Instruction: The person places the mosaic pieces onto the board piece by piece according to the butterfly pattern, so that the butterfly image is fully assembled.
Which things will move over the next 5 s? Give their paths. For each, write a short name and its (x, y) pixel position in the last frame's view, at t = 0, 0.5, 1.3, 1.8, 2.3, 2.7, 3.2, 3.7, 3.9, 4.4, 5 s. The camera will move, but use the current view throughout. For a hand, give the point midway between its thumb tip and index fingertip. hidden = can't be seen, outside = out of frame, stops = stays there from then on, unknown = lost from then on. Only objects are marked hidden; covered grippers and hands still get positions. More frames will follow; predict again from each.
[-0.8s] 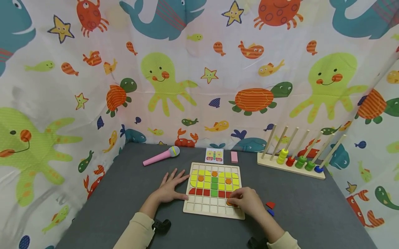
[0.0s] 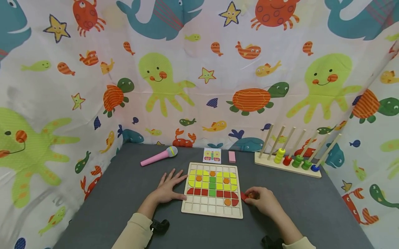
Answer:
red quarter-circle mosaic piece: (247, 200) (248, 199) (223, 200) stops
blue semicircle mosaic piece: (269, 211) (269, 211) (269, 211) (269, 211) (269, 211) (269, 211) (269, 211) (267, 210) (263, 204) (240, 201) (217, 197)
right hand: (246, 196) (249, 199) (223, 198) (221, 199) (231, 194) (251, 198) (268, 208) (268, 211) (263, 203) (244, 190) (219, 196)

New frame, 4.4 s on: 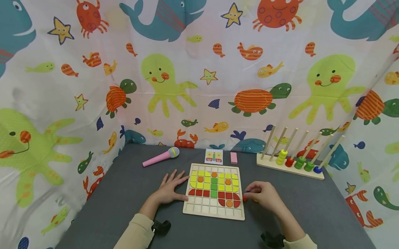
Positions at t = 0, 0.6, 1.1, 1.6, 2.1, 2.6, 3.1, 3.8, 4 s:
blue semicircle mosaic piece: (242, 202) (218, 198) (213, 201) stops
red quarter-circle mosaic piece: (269, 205) (269, 205) (269, 205) (269, 205) (269, 205) (269, 204) (269, 204) (260, 190) (253, 187)
right hand: (246, 192) (221, 197) (214, 200) (215, 198) (217, 199) (252, 192) (271, 200) (257, 189) (251, 187)

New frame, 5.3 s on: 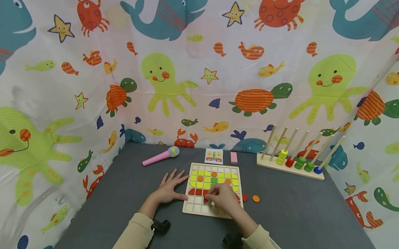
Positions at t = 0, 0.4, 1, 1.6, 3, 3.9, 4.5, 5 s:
orange round mosaic piece: (256, 199) (256, 199) (256, 199) hidden hidden (217, 195) (201, 200) (198, 200)
right hand: (208, 195) (206, 197) (210, 195) (238, 190) (246, 191) (219, 193) (202, 196) (199, 195)

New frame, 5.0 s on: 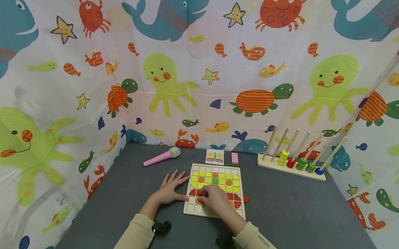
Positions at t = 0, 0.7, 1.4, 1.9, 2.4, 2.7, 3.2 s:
red quarter-circle mosaic piece: (246, 199) (246, 199) (246, 199) (246, 198) (239, 191) (225, 189) (204, 193)
right hand: (199, 196) (229, 189) (246, 195) (247, 197) (240, 189) (227, 187) (205, 191)

